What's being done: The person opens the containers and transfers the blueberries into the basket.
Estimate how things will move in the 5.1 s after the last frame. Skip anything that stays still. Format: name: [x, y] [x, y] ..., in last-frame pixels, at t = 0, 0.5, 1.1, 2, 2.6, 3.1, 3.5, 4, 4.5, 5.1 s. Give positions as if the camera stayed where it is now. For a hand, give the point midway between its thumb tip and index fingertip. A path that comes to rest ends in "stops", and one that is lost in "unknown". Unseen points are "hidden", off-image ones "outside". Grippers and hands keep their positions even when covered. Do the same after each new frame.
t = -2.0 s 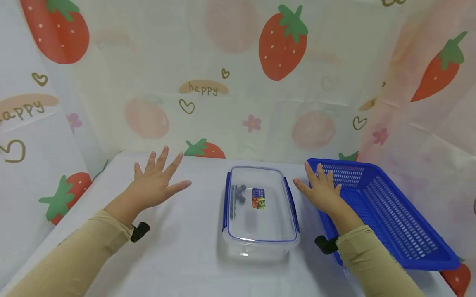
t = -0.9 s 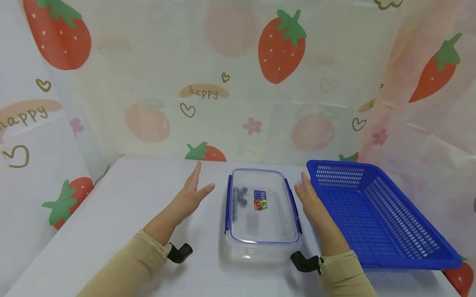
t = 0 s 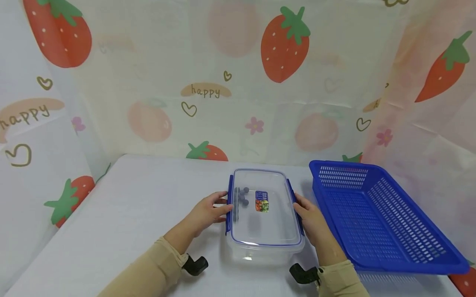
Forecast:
left hand: [230, 195] [231, 194] [229, 193] [226, 194] [221, 198] [228, 194] [232, 197] stops

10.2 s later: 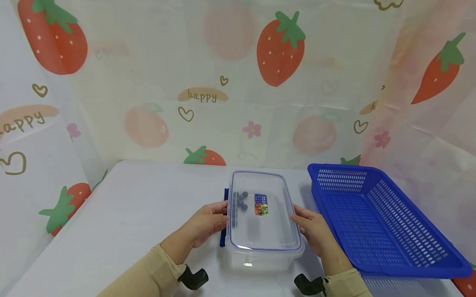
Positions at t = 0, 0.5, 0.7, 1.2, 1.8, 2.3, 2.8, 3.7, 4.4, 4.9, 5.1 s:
clear plastic lid with blue rim and label: [263, 210] [262, 210] [262, 209] [263, 205] [266, 202] [253, 191] [224, 184] [172, 193] [147, 207] [145, 215] [147, 218]
left hand: [228, 204] [229, 204] [230, 204] [230, 202] [230, 198] [217, 189] [191, 184] [140, 194] [119, 210] [116, 215] [120, 216]
right hand: [284, 205] [285, 204] [285, 203] [287, 200] [290, 194] [279, 185] [254, 179] [209, 184] [186, 196] [182, 207] [184, 211]

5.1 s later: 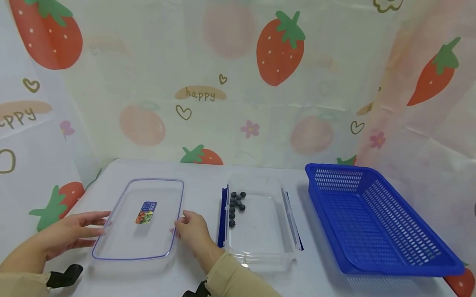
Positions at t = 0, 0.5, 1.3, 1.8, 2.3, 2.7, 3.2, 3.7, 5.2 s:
left hand: [116, 216] [121, 223] [121, 224] [119, 223] [118, 219] [126, 202] [146, 189] [175, 182] [230, 207]
right hand: [181, 211] [183, 214] [182, 221] [182, 218] [180, 211] [170, 199] [184, 182] [218, 165] [248, 166]

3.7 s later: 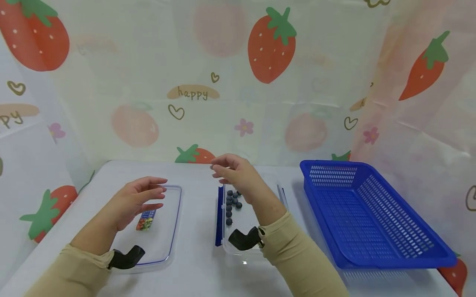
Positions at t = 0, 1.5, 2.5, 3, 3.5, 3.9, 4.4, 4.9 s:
left hand: [168, 183] [225, 206] stops
right hand: [211, 165] [242, 165] [236, 186] [240, 195] [240, 200] [239, 197] [239, 192] [239, 196]

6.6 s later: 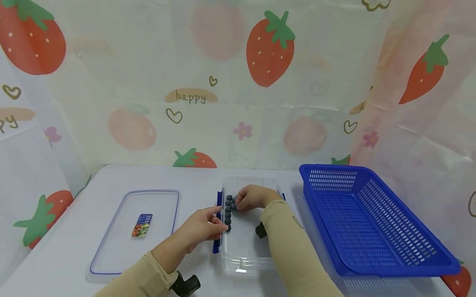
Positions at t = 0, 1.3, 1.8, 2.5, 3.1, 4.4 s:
blueberry: [234, 207] [268, 157] [315, 161] [326, 187] hidden hidden
right hand: [235, 204] [262, 158] [305, 162] [317, 186] [320, 184] [246, 171]

